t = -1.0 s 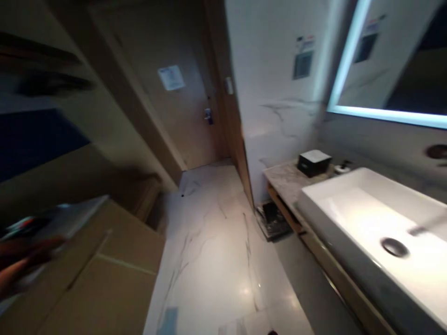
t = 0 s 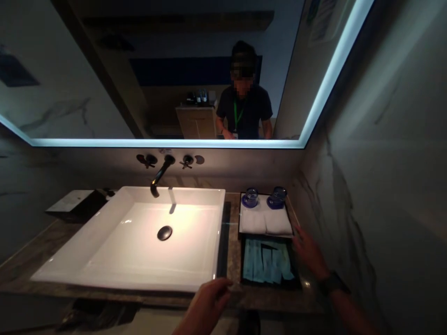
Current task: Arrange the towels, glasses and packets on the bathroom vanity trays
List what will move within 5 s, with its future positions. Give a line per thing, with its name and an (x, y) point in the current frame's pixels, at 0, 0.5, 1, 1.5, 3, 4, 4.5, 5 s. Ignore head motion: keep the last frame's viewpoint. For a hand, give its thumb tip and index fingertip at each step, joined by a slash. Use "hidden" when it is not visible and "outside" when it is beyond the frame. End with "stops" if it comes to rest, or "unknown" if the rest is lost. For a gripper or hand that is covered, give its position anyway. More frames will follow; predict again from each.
white hand towel: (252, 221) (249, 220) hidden hidden (303, 137) (284, 146) (268, 226) (265, 222)
left hand: (225, 295)/(230, 284) (257, 220)/(256, 209) unknown
right hand: (293, 236)/(292, 225) (279, 230)/(271, 215) unknown

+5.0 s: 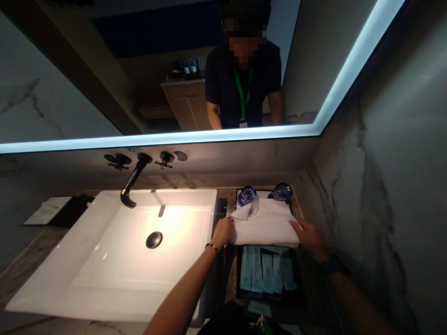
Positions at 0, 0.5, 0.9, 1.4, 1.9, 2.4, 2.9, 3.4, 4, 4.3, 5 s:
white hand towel: (264, 224) (268, 221) (268, 221) (264, 227) (266, 230) (244, 247) (249, 234) (251, 233) (252, 225) (252, 228) (246, 226)
white hand towel: (282, 230) (282, 230) (282, 230) (282, 230) (282, 230) (282, 230) (282, 230) (282, 230) (282, 230) (282, 230) (291, 233)
left hand: (230, 226)/(234, 224) (242, 215)/(238, 212) (244, 208)/(242, 207) (234, 238)/(237, 238) (231, 235)/(235, 231) (236, 265)/(234, 264) (238, 257)/(239, 258) (248, 252)/(252, 242) (249, 218)/(249, 209) (250, 215)/(247, 212) (285, 228)/(290, 228)
right hand: (291, 222)/(289, 221) (288, 210)/(290, 209) (284, 202)/(285, 205) (305, 229)/(300, 227) unknown

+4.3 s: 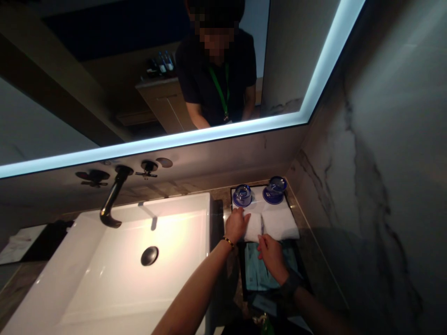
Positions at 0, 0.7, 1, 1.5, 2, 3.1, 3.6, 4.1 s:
white hand towel: (280, 222) (293, 225) (305, 217) (298, 186) (311, 191) (273, 154) (271, 165) (270, 237)
left hand: (247, 214)/(244, 211) (284, 223)/(289, 222) (273, 243)/(291, 234) (229, 198)/(228, 186) (226, 163)/(237, 165) (141, 114)/(140, 114) (176, 114)/(178, 117) (233, 235)/(235, 239)
right hand: (259, 237)/(256, 244) (303, 231)/(298, 238) (305, 201)/(289, 198) (335, 169)/(313, 157) (395, 149)/(353, 140) (389, 89)/(368, 86) (367, 102)/(363, 101) unknown

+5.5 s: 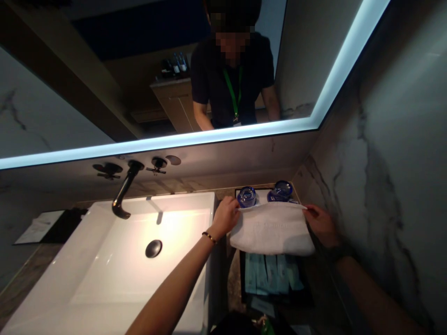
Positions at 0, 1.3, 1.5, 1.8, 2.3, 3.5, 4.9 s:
white hand towel: (271, 229) (281, 250) (281, 247) (285, 234) (287, 233) (283, 226) (278, 234)
left hand: (236, 213)/(240, 212) (270, 276)/(265, 269) (272, 274)/(265, 266) (275, 258)/(269, 250) (286, 252)/(289, 244) (268, 226)/(265, 208) (245, 206)/(240, 191)
right hand: (304, 211)/(303, 209) (299, 218)/(293, 207) (295, 261)/(279, 248) (290, 263)/(281, 256) unknown

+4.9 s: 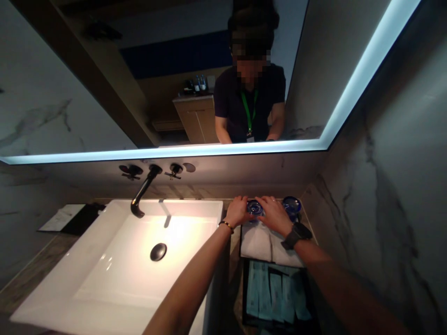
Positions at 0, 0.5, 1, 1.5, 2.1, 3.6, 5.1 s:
blue-tinted drinking glass: (255, 207) (254, 210) (255, 209) (253, 212) (285, 142) (252, 208) (255, 209)
blue-tinted drinking glass: (291, 207) (291, 207) (291, 207) (291, 207) (291, 207) (291, 207) (319, 171)
left hand: (253, 217)/(249, 202) (248, 217)/(250, 204) (248, 216)/(258, 210) (237, 217)/(245, 208) (249, 205)/(251, 204) (235, 225)/(240, 228) (256, 206)/(256, 200)
right hand: (260, 215)/(255, 200) (257, 216)/(254, 202) (256, 215)/(254, 202) (255, 216)/(252, 205) (305, 145)/(273, 154) (255, 204)/(261, 192) (336, 173)/(309, 179)

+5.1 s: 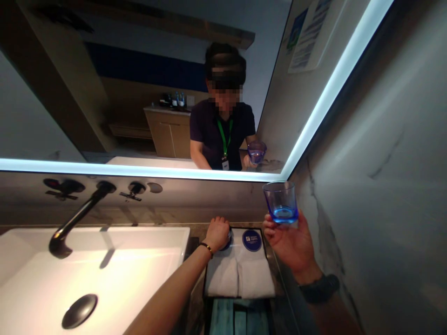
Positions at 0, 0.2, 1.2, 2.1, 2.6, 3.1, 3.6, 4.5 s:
blue-tinted drinking glass: (281, 204) (274, 213) (254, 235) stops
bunch of light blue toiletry packets: (241, 317) (241, 317) (241, 317) (241, 317) outside outside outside outside
left hand: (226, 234)/(226, 228) (225, 233)/(226, 228) (228, 240)/(226, 229) outside outside/(223, 307) outside outside outside
right hand: (293, 207)/(274, 211) (285, 214)/(273, 222) (250, 234)/(257, 227) outside/(249, 324) outside/(246, 318) unknown

